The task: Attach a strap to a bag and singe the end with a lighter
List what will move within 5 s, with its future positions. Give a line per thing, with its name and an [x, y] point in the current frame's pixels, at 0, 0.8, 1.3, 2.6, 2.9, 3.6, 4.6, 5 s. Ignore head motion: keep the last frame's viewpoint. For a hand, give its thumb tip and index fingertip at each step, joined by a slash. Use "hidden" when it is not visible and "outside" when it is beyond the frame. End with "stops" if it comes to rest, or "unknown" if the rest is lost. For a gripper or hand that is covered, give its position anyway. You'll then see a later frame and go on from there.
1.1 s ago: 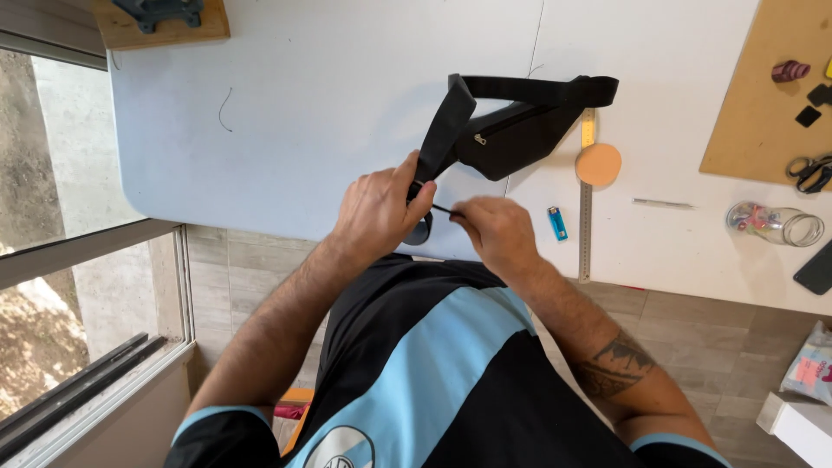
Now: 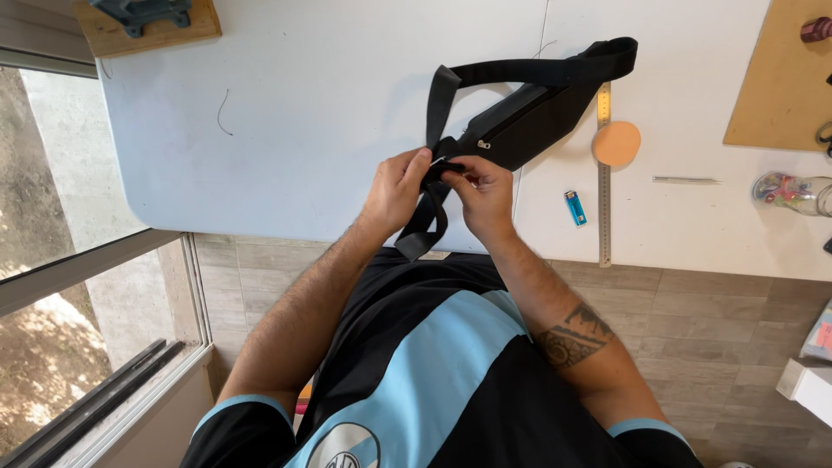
black zippered waist bag: [526, 124] [553, 107] [551, 114] [544, 120] [544, 120] [544, 120] [549, 123] [548, 115]
black webbing strap: [441, 104] [440, 83] [447, 98] [467, 146] [463, 142] [466, 146] [452, 130] [451, 110]
left hand: [423, 153]/[433, 158] [414, 182]/[405, 105] [447, 190]/[440, 157] [443, 201]/[444, 180] [441, 202]/[443, 180] [449, 203]/[452, 178] [471, 201]/[476, 199] [456, 190]/[463, 184]
right hand: [440, 171]/[447, 163] [439, 152]/[451, 147] [444, 174]/[452, 168] [446, 192]/[461, 181] [448, 194]/[460, 179] [453, 194]/[468, 180] [472, 208]/[484, 199] [485, 209]/[496, 202]

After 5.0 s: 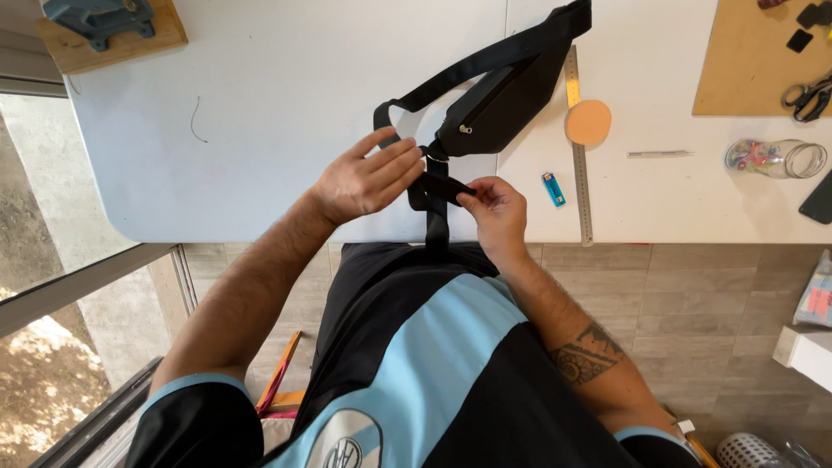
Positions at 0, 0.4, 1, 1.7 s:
black zippered waist bag: [504, 100] [492, 109] [485, 116] [475, 117]
black webbing strap: [410, 103] [397, 105] [385, 108] [373, 116]
left hand: [418, 179]/[425, 173] [388, 198]/[405, 173] [385, 205]/[386, 186] [408, 198]/[405, 193]
right hand: [456, 199]/[467, 192] [436, 197]/[443, 187] [414, 188]/[421, 176] [405, 196]/[413, 174]

